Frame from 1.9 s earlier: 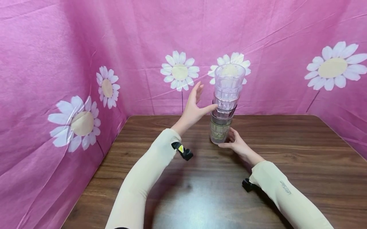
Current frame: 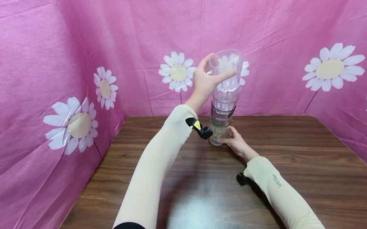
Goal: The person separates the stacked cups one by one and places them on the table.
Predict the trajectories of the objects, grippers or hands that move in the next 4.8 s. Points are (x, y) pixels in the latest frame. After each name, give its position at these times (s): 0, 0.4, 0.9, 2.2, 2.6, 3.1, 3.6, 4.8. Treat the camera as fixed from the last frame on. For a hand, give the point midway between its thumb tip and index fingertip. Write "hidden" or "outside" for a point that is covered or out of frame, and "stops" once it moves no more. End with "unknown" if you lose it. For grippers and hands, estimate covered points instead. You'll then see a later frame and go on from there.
clear plastic cup: (226, 69) (222, 62) (199, 69) (164, 109) (152, 116) (144, 122) (140, 127) (141, 127)
left hand: (228, 60) (223, 53) (201, 59) (165, 103) (153, 111) (144, 118) (140, 123) (138, 116)

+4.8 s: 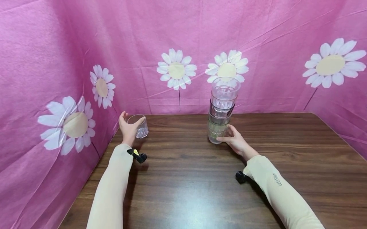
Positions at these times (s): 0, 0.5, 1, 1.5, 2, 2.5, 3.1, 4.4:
left hand: (136, 115) (146, 106) (164, 102) (183, 95) (206, 87) (221, 81) (227, 82) (229, 84)

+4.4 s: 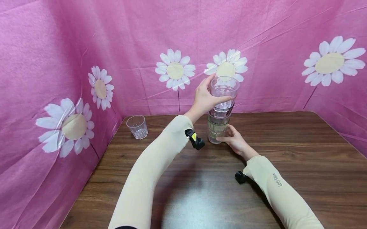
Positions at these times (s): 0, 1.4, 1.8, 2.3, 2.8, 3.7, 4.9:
clear plastic cup: (224, 91) (222, 78) (214, 76) (198, 79) (193, 89) (185, 110) hidden
left hand: (228, 84) (222, 69) (214, 67) (197, 70) (192, 80) (186, 104) unknown

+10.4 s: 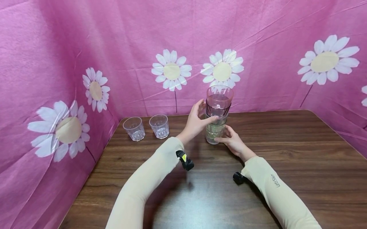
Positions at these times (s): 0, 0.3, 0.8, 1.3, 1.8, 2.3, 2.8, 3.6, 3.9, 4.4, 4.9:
pink plastic cup: (220, 99) (220, 99) (220, 99) (219, 98) (215, 91) (205, 83) (186, 88) (183, 110) (184, 117) (184, 123) (184, 125)
left hand: (214, 107) (217, 100) (222, 95) (223, 95) (218, 86) (206, 79) (186, 82) (185, 107) (186, 113) (187, 119) (187, 122)

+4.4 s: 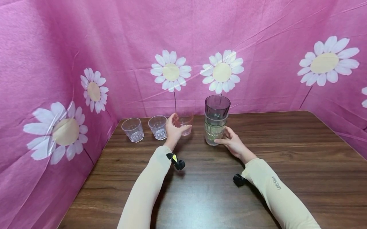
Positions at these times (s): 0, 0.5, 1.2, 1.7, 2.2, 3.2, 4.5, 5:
left hand: (187, 120) (186, 123) (187, 119) (184, 109) (195, 107) (211, 113) (215, 114) (216, 113)

